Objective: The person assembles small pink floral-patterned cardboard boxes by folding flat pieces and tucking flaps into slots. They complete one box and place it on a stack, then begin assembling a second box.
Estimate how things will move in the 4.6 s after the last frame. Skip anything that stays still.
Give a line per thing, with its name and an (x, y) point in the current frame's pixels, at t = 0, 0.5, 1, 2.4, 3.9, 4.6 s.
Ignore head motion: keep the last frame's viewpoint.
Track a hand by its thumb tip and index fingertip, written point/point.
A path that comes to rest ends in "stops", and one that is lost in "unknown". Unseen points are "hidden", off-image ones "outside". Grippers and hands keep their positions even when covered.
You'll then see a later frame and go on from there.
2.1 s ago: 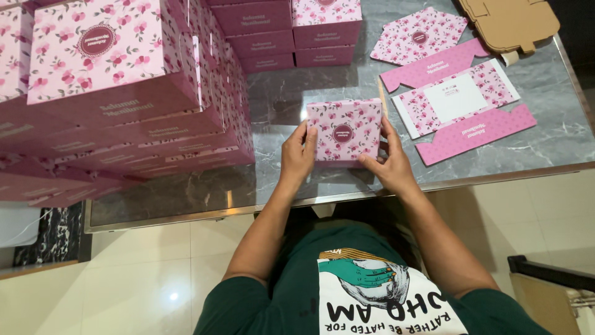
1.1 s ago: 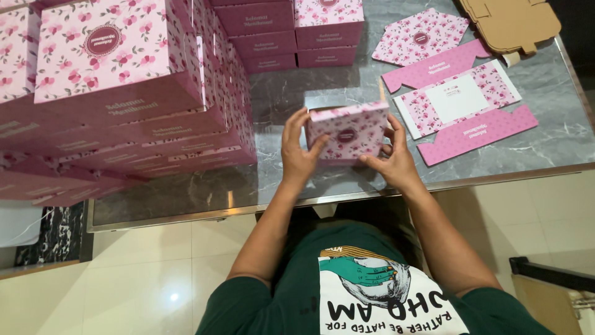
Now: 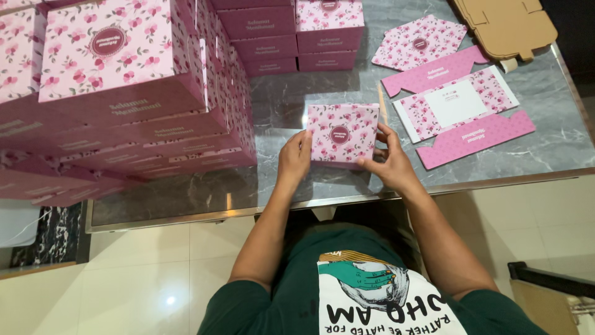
assembled pink floral box: (342, 135) (369, 138) (363, 139) (327, 140) (341, 129) (339, 120)
left hand: (309, 135)/(308, 131) (345, 170)/(338, 134) (340, 175)/(313, 118) (311, 161)/(302, 121) (319, 144)/(308, 111) (315, 137)/(306, 99)
right hand: (358, 161)/(378, 124) (380, 164)/(402, 128) (377, 161)/(402, 127) (353, 176)/(361, 150) (366, 143)/(370, 118) (357, 134)/(357, 124)

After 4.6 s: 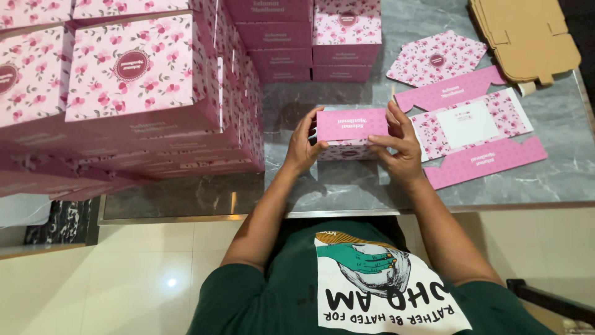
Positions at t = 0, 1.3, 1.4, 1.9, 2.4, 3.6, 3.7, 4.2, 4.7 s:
assembled pink floral box: (351, 131) (352, 137) (351, 138) (355, 132) (374, 3) (347, 2) stops
left hand: (326, 147)/(320, 107) (336, 153)/(323, 114) (334, 151)/(323, 111) (327, 105)/(325, 93) (321, 70)/(318, 60) (398, 137)/(403, 117) (399, 137)/(406, 116) (396, 135)/(403, 116) (387, 135)/(393, 120)
right hand: (369, 147)/(370, 137) (371, 152)/(378, 145) (370, 153)/(376, 146) (384, 127)/(392, 102) outside (411, 161)/(424, 143) (412, 161)/(422, 146) (422, 154)/(423, 144) (423, 163)/(424, 146)

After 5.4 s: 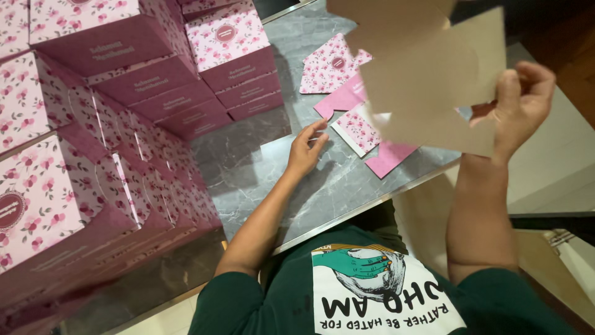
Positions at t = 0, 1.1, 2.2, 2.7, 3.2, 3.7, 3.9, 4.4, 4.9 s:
pink floral box blank with tan inside: (428, 70) (370, 98) (367, 97) (369, 96) (370, 97) (371, 101) (367, 103) (355, 102) (355, 102)
left hand: (326, 136)/(324, 120) (386, 163)/(387, 131) (375, 142)/(374, 135) (388, 153)/(392, 136) (379, 152)/(390, 140) (376, 149)/(384, 131) (339, 138)/(335, 115) (310, 132)/(296, 121) (307, 123)/(320, 118)
right hand: (499, 74)/(512, 70) (448, 120)/(429, 106) (372, 135)/(375, 104) (415, 152)/(436, 130) (376, 180)/(394, 151) (371, 169)/(390, 138) (434, 145)/(450, 128) (352, 163)/(361, 128) (352, 146)/(346, 125)

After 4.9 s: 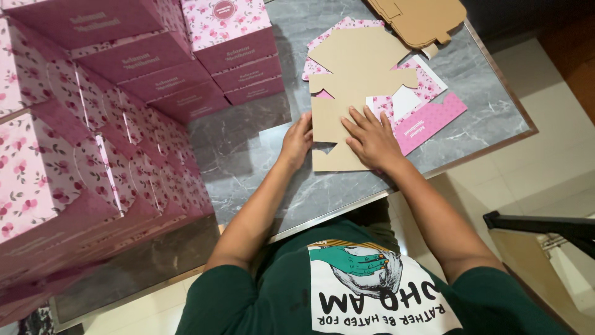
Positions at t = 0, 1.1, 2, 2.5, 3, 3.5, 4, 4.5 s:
pink floral box blank with tan inside: (351, 95) (363, 88) (359, 90) (357, 90) (356, 91) (356, 91) (362, 108) (341, 93)
left hand: (303, 116)/(317, 111) (368, 108)/(354, 83) (320, 154)/(301, 134) (334, 162)/(322, 129) (350, 178)/(353, 149) (368, 192)/(367, 151) (353, 209)/(353, 174) (299, 107)/(293, 100)
right hand: (348, 140)/(343, 119) (370, 133)/(369, 95) (342, 148)/(346, 122) (344, 151)/(346, 123) (364, 143)/(353, 118) (366, 133)/(367, 109) (427, 108)/(434, 97) (402, 109)/(407, 92)

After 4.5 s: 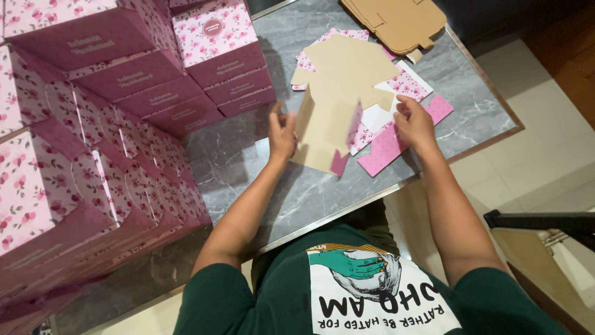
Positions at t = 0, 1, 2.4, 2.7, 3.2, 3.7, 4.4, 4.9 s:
pink floral box blank with tan inside: (337, 100) (337, 133) (355, 151) (356, 147) stops
left hand: (295, 116)/(289, 109) (286, 161)/(281, 137) (352, 163)/(355, 137) (349, 116)/(346, 113) (361, 125)/(353, 92) (364, 123)/(362, 92) (346, 93)/(352, 71) (338, 94)/(344, 61)
right hand: (396, 114)/(400, 97) (400, 122)/(404, 110) (351, 155)/(366, 123) (400, 94)/(401, 82) (374, 81)/(385, 82) (391, 73)/(384, 70) (342, 107)/(357, 81) (360, 105)/(356, 89)

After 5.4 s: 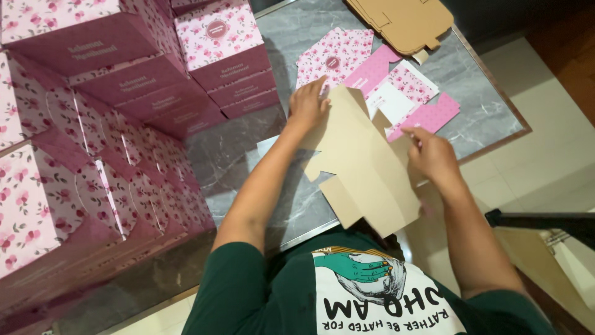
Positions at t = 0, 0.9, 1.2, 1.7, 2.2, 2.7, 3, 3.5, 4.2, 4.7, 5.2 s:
pink floral box blank with tan inside: (361, 160) (360, 110) (378, 107) (355, 127) (356, 122) (357, 123) (362, 126) (362, 125) (358, 132) (358, 133) (355, 129)
left hand: (328, 102)/(324, 75) (315, 156)/(306, 149) (345, 182)/(317, 150) (389, 195)/(385, 167) (384, 187)/(384, 163) (378, 171)/(384, 152) (383, 179)/(393, 163) (384, 174)/(386, 150) (372, 179)/(375, 141) (368, 184)/(377, 145) (348, 164)/(358, 134)
right hand: (413, 145)/(404, 127) (399, 166)/(414, 147) (413, 154)/(436, 120) (418, 141)/(434, 115) (390, 170)/(392, 148) (383, 188)/(389, 157) (434, 155)/(427, 140) (410, 170)/(404, 156) (414, 122)/(410, 117) (402, 136)/(401, 121) (354, 169)/(371, 134)

